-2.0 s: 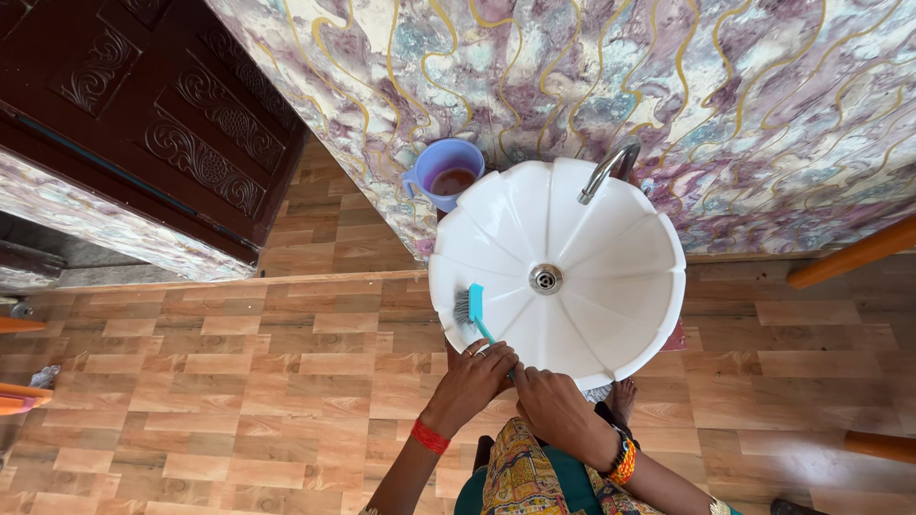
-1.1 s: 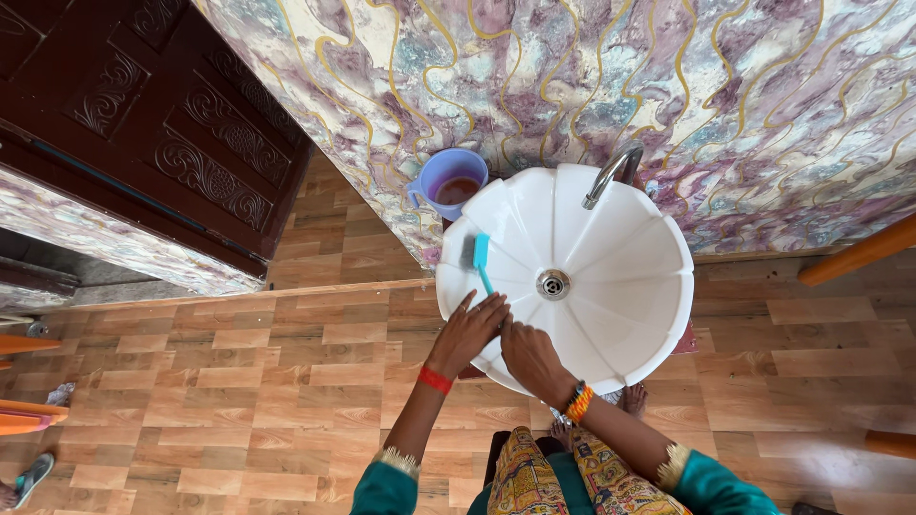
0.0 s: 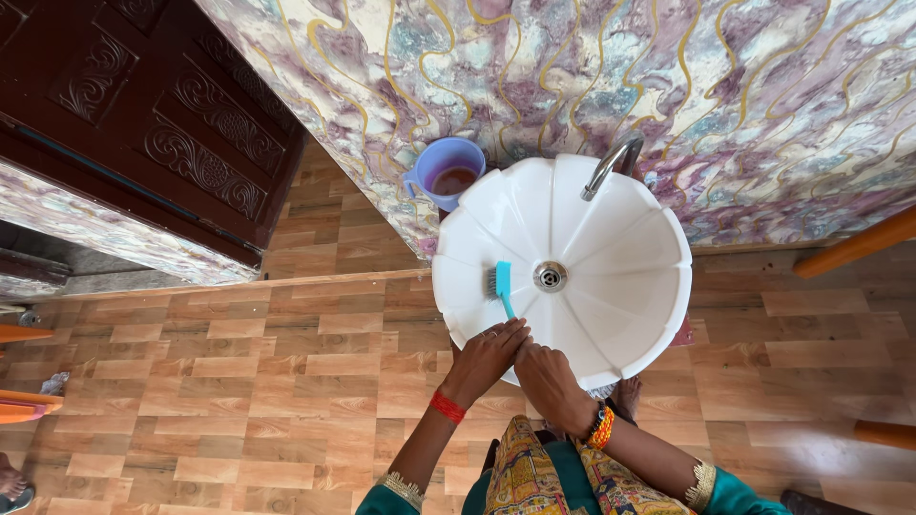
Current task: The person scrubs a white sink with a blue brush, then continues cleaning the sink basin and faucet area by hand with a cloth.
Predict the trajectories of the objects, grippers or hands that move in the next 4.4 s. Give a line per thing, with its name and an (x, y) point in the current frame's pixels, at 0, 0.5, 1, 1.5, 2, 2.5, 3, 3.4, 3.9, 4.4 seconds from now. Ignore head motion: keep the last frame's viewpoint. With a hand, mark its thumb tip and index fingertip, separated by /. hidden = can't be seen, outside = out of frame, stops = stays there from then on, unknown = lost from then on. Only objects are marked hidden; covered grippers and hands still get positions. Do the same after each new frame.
blue scrub brush: (505, 296) (527, 304) (525, 292) (516, 266) (502, 260) (521, 248) (529, 241) (536, 234) stops
left hand: (513, 347)/(524, 329) (534, 357)/(544, 340) (531, 345)/(541, 327) (527, 323)/(535, 303) (522, 314)/(526, 295) (537, 299)/(540, 283) (540, 290)/(550, 272) (545, 285)/(553, 268) (544, 276)/(553, 259) (551, 275)/(557, 258)
right hand: (533, 366)/(534, 353) (551, 378)/(551, 372) (545, 364)/(547, 359) (540, 339)/(541, 319) (538, 331)/(535, 306) (543, 320)/(546, 310) (557, 306)/(557, 297) (557, 311)/(557, 285) (556, 301)/(558, 276) (564, 301)/(561, 274)

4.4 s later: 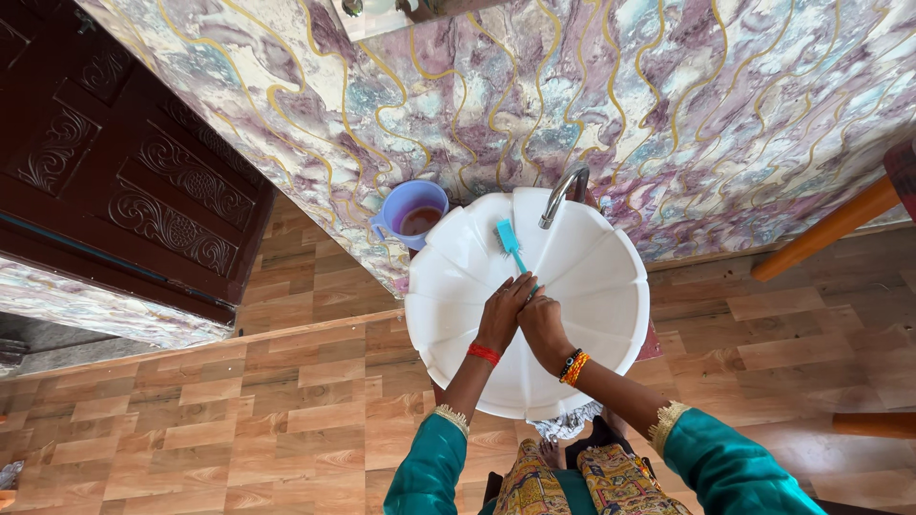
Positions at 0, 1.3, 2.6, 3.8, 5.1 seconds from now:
blue scrub brush: (512, 250) (540, 264) (540, 259) (564, 270) (592, 265)
left hand: (530, 295)/(534, 278) (549, 318)/(558, 298) (555, 309)/(565, 287) (556, 320)/(555, 288) (586, 319)/(579, 287)
right hand: (546, 318)/(540, 292) (561, 332)/(561, 308) (568, 329)/(567, 311) (559, 334)/(556, 324) (588, 339)/(583, 323)

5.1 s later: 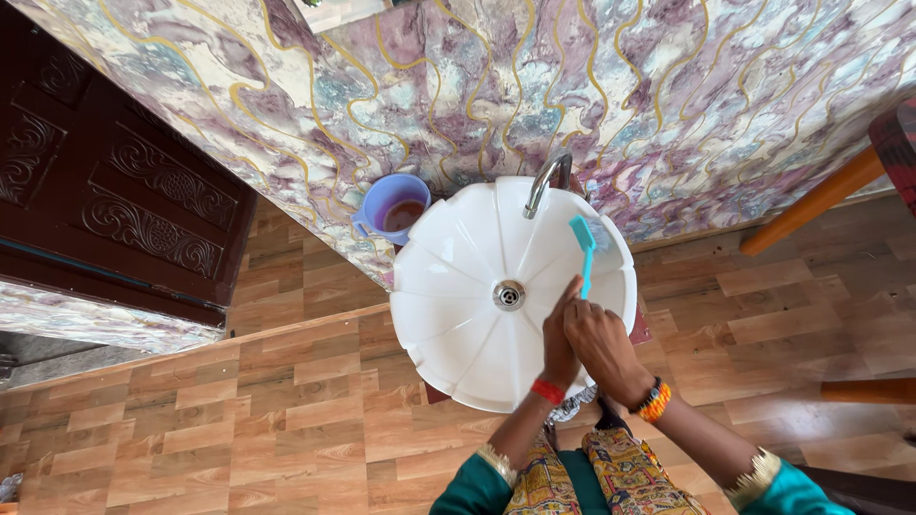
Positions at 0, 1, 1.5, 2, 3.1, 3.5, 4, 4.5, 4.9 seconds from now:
blue scrub brush: (588, 252) (607, 304) (609, 297) (597, 295) (593, 320) (571, 325) (568, 324) (556, 324) (556, 335)
left hand: (584, 307)/(576, 275) (585, 352)/(593, 317) (587, 348)/(592, 316) (565, 332)/(573, 309) (560, 355)/(569, 344) (573, 342)/(556, 312) (578, 355)/(567, 323) (576, 348)/(569, 320) (582, 368)/(577, 337)
right hand: (587, 328)/(581, 311) (577, 380)/(589, 335) (565, 364)/(548, 341) (537, 356)/(528, 337) (555, 360)/(548, 349) (574, 350)/(560, 349) (578, 357)/(565, 350) (574, 345)/(564, 339) (585, 371)/(573, 360)

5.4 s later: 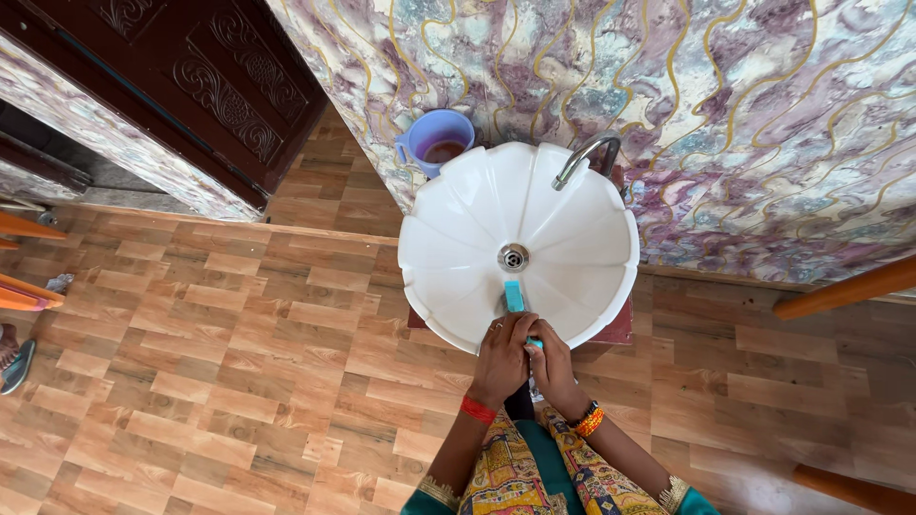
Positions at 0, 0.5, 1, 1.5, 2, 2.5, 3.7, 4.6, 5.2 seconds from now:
right hand: (528, 342)/(524, 332) (529, 348)/(524, 336) (529, 355)/(524, 342) (527, 352)/(525, 341) (534, 357)/(528, 344) (540, 359)/(533, 347) (532, 343)/(524, 330) (532, 347)/(526, 331) (532, 335)/(526, 320)

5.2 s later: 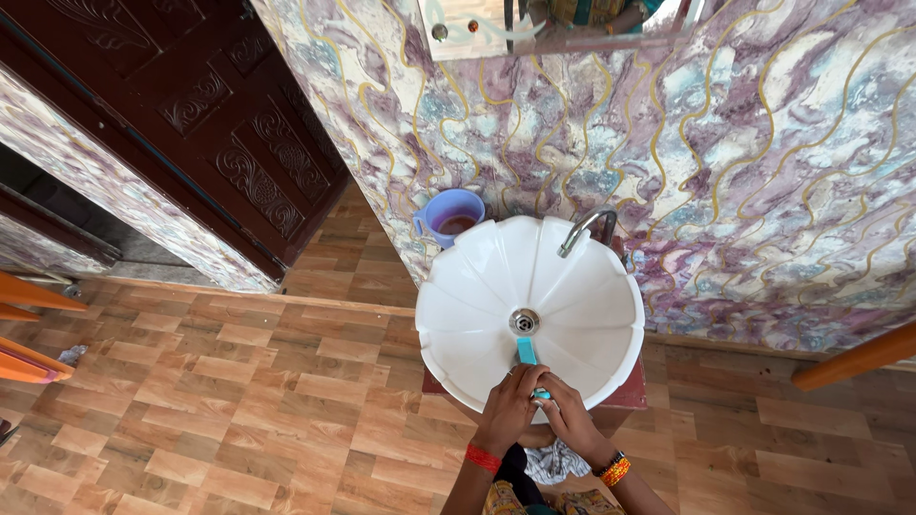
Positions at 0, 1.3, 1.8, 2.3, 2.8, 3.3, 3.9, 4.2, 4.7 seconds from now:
blue scrub brush: (527, 356) (520, 350) (520, 346) (520, 351) (518, 354) (527, 355) (528, 360) (526, 371) (535, 378)
left hand: (541, 394)/(546, 365) (528, 385)/(533, 354) (525, 377)/(530, 350) (533, 385)/(537, 358) (548, 385)/(549, 358) (543, 397)/(548, 365) (549, 398)/(554, 368) (548, 417)/(553, 386) (552, 433)/(552, 391)
right hand: (537, 396)/(531, 381) (526, 385)/(519, 370) (525, 384)/(518, 370) (531, 388)/(524, 375) (547, 388)/(541, 379) (543, 397)/(534, 382) (550, 401)/(541, 388) (550, 420)/(543, 404) (548, 433)/(545, 419)

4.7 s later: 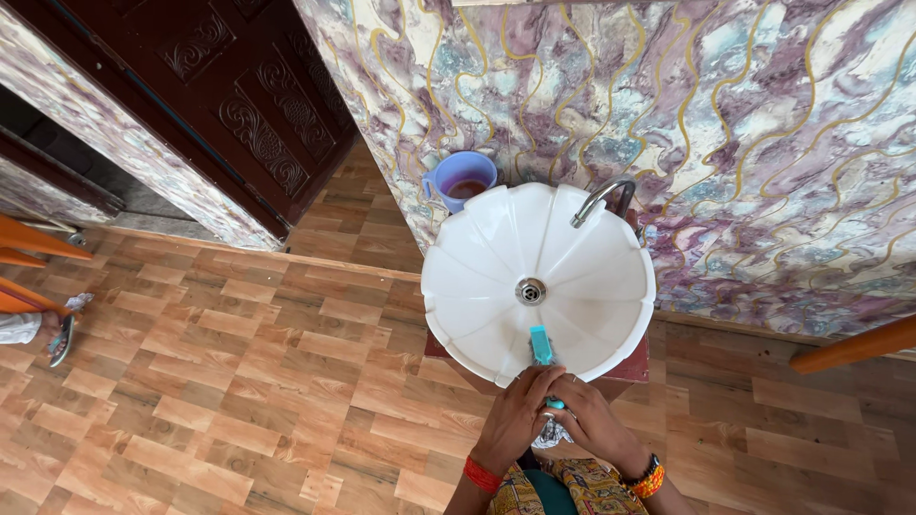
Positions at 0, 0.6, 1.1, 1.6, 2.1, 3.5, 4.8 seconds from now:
blue scrub brush: (541, 352) (539, 330) (539, 343) (536, 345) (534, 346) (538, 337) (536, 336)
left hand: (554, 407)/(558, 366) (541, 383)/(549, 337) (549, 385)/(557, 350) (554, 384)/(562, 353) (562, 382)/(569, 351) (551, 388)/(559, 345) (552, 377)/(558, 348)
right hand: (550, 406)/(548, 393) (536, 373)/(531, 362) (544, 387)/(542, 376) (549, 388)/(547, 377) (562, 385)/(557, 373) (551, 377)/(547, 365) (543, 379)/(538, 365)

